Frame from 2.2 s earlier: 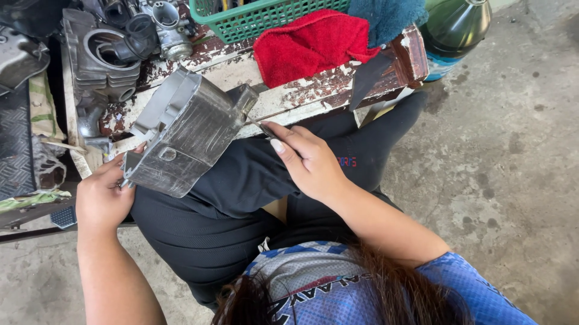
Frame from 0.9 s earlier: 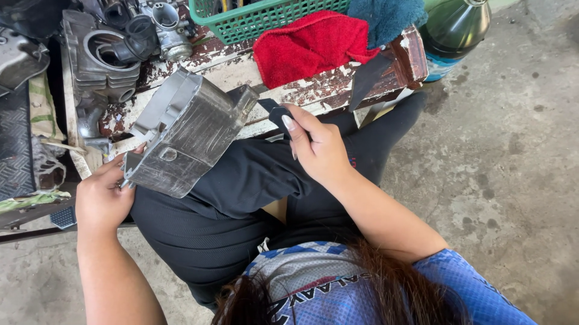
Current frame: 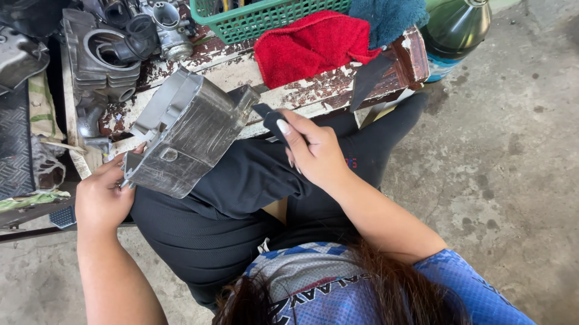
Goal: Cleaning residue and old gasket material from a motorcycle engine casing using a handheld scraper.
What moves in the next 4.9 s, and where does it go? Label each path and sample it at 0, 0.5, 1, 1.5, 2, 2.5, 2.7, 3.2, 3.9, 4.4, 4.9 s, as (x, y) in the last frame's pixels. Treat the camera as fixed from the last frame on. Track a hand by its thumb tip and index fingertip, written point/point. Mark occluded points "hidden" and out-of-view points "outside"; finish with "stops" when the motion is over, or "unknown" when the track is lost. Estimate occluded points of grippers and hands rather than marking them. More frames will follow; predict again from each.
black-handled scraper knife: (273, 122) (269, 124) (267, 125) (283, 108) (279, 116) (278, 115) (279, 115) (279, 114) (276, 115) stops
right hand: (283, 132)/(274, 114) (280, 134)/(270, 120) (282, 134)/(270, 120) (293, 119)/(283, 103) (290, 125)/(283, 108) (288, 125)/(281, 108) (288, 126)/(281, 108) (288, 124)/(282, 104) (286, 126)/(279, 109) (287, 124)/(278, 113) (274, 121)/(276, 126)

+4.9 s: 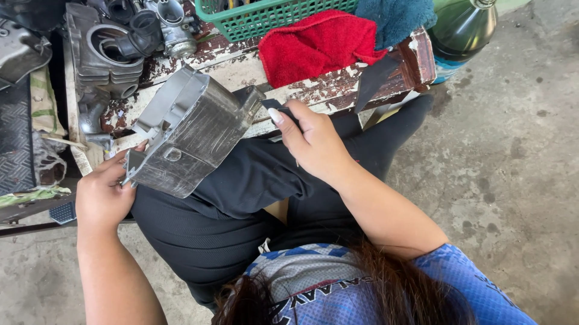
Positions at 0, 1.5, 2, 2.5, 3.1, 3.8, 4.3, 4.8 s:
grey metal engine casing: (190, 132) (189, 131) (190, 132) (191, 132) (192, 131) (194, 129) (186, 134) (178, 138)
black-handled scraper knife: (280, 110) (274, 113) (279, 112) (273, 120) (274, 124) (268, 124) (265, 135) (259, 142)
right hand: (279, 119)/(281, 125) (272, 125)/(276, 130) (277, 120)/(281, 128) (273, 129)/(278, 138) (277, 133)/(275, 141) (270, 138)/(271, 147) (268, 150)/(272, 152) (263, 151)/(271, 153)

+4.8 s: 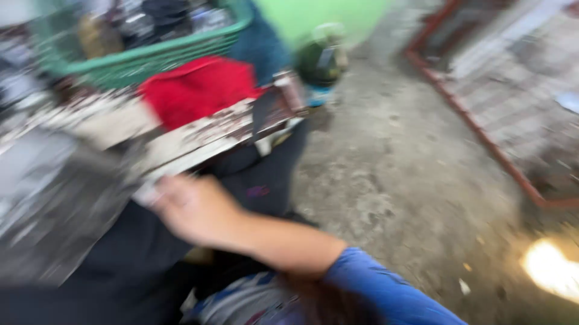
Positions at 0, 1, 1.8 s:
grey metal engine casing: (61, 206) (86, 184) (100, 163)
black-handled scraper knife: (146, 190) (142, 205) (189, 146)
left hand: (37, 224)/(32, 204) outside outside/(1, 194)
right hand: (156, 197)/(167, 197) (145, 211)/(159, 213) (193, 142)/(189, 152)

